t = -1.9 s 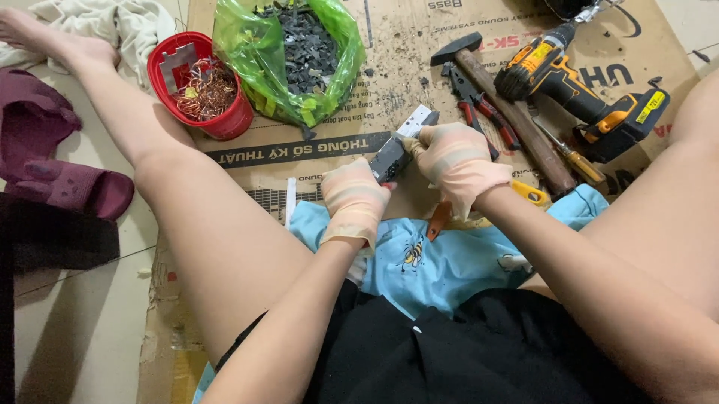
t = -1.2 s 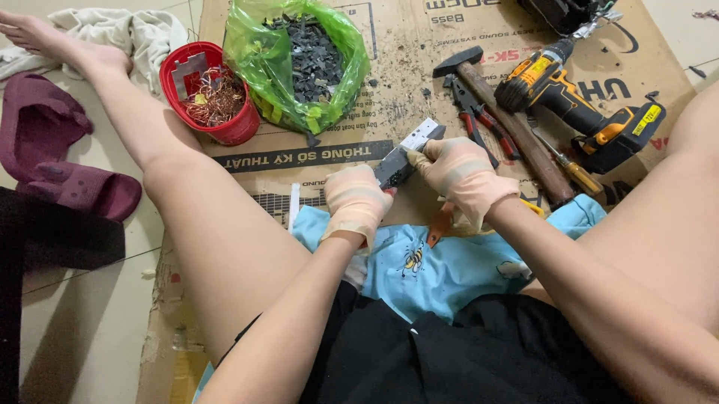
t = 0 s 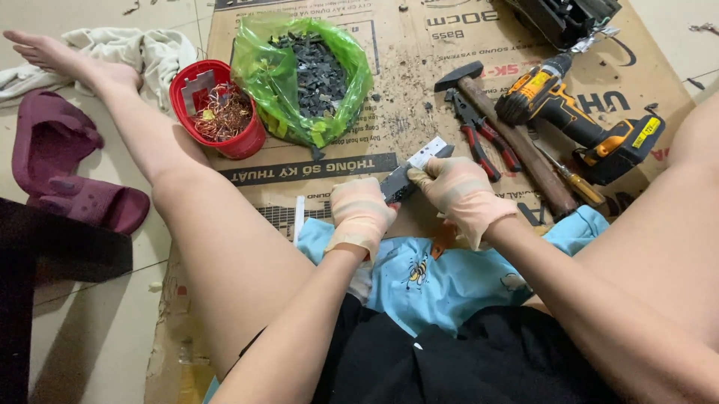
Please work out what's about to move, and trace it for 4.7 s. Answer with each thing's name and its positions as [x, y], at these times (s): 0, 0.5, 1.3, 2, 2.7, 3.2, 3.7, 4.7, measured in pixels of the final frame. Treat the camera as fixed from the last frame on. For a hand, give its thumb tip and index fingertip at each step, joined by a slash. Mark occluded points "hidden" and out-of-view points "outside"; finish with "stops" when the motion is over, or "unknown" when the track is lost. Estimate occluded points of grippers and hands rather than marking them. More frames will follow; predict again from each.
yellow utility knife: [467, 200] [468, 208] [462, 205] [443, 231] [481, 208] [476, 215] [486, 218] [491, 209]
left hand: [386, 207]/[372, 206] [383, 210]/[372, 206] [384, 207]/[373, 206] [381, 207]/[371, 203] [402, 186]/[403, 180] [343, 107]/[346, 104] [343, 87]/[300, 58] [400, 207]/[384, 197]
right hand: [410, 181]/[421, 186] [413, 185]/[427, 196] [404, 182]/[421, 189] [396, 204]/[408, 215] [455, 158]/[458, 172] [452, 164]/[455, 179] [464, 211]/[462, 210] [453, 175]/[456, 189]

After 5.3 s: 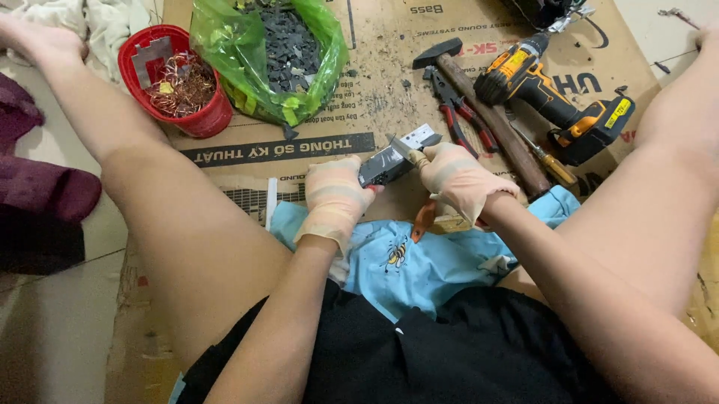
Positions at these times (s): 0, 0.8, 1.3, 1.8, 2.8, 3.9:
yellow utility knife: [456, 180] [451, 190] [446, 193] [434, 202] [422, 205] [419, 200]
right hand: [414, 156]/[417, 165] [402, 163]/[410, 172] [401, 168]/[411, 177] [404, 169]/[412, 178] [396, 164]/[401, 180] [396, 160]/[406, 170]

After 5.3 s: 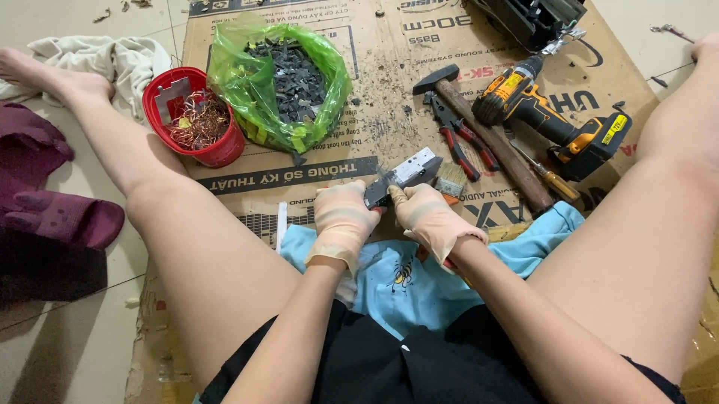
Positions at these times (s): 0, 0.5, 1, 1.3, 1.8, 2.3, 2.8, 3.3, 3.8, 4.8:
yellow utility knife: [425, 222] [426, 225] [428, 228] [428, 228] [448, 228] [438, 229] [434, 230] [441, 227] [445, 230] [439, 226]
left hand: [374, 209]/[361, 199] [373, 211]/[361, 199] [374, 210]/[361, 196] [375, 209]/[362, 198] [383, 213]/[365, 197] [406, 191]/[379, 160] [385, 186]/[380, 186] [339, 152]/[338, 152] [300, 78]/[288, 64] [343, 152]/[336, 137]
right hand: [399, 185]/[406, 195] [400, 188]/[409, 197] [401, 192]/[404, 204] [400, 189]/[408, 207] [414, 186]/[419, 201] [404, 199]/[404, 211] [400, 205]/[402, 217] [416, 203]/[415, 225] [411, 202]/[417, 228] [398, 201]/[402, 221]

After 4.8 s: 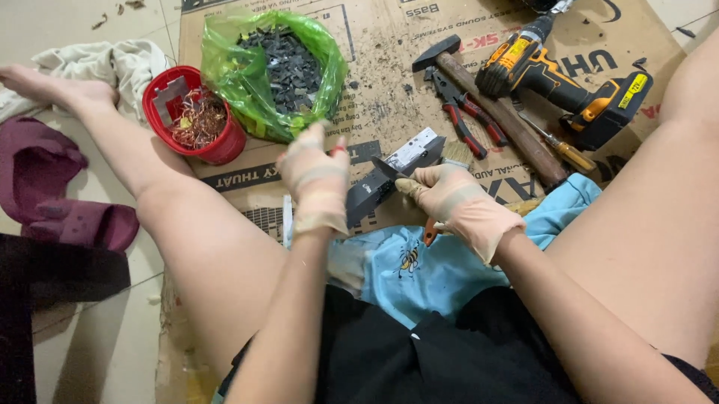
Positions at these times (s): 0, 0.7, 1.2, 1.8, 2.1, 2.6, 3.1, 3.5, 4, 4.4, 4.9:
long dark grey bar-shaped casing with white label: [382, 182] [390, 173] stops
yellow utility knife: [443, 208] [482, 187] [447, 203] [435, 213] [417, 235] [445, 201] [434, 205] [440, 200] [433, 202] [432, 189] [436, 197]
left hand: [339, 139]/[330, 124] [362, 158]/[356, 178] [352, 160]/[356, 187] [352, 161]/[355, 191] [355, 161]/[357, 185] stops
right hand: [399, 186]/[405, 206] [430, 155]/[439, 171] [418, 170]/[429, 189] [399, 188]/[410, 203] [387, 204]/[397, 217] [412, 162]/[427, 190] [399, 180]/[404, 182] [405, 174]/[405, 181] [395, 173]/[405, 184] [393, 163]/[401, 180] [397, 173]/[401, 179]

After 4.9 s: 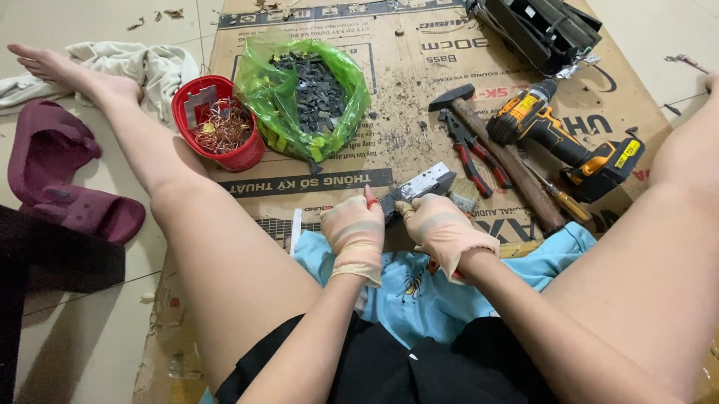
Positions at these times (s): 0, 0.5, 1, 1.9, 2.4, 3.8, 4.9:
yellow utility knife: [440, 231] [439, 232] [448, 235] [467, 232] [444, 237] [488, 237] [484, 236]
left hand: [369, 188]/[368, 212] [371, 186]/[367, 209] [399, 204]/[407, 175] [403, 196]/[403, 194] [401, 182]/[399, 180] [399, 243]/[366, 195] [393, 223]/[380, 213]
right hand: [406, 204]/[408, 210] [401, 202]/[407, 221] [415, 207]/[411, 220] [417, 215]/[426, 213] [400, 217]/[404, 227] [437, 188]/[441, 215] [411, 215]/[417, 217]

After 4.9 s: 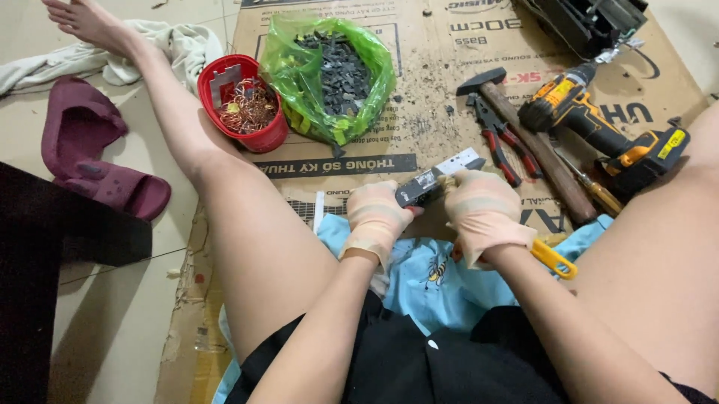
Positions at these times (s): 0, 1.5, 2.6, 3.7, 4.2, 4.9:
yellow utility knife: [503, 223] [497, 225] [482, 228] [506, 223] [491, 230] [508, 223]
right hand: [428, 201]/[434, 203] [445, 192]/[447, 198] [423, 197]/[435, 195] [433, 198]/[437, 203] [438, 201]/[443, 203] [457, 186]/[461, 188]

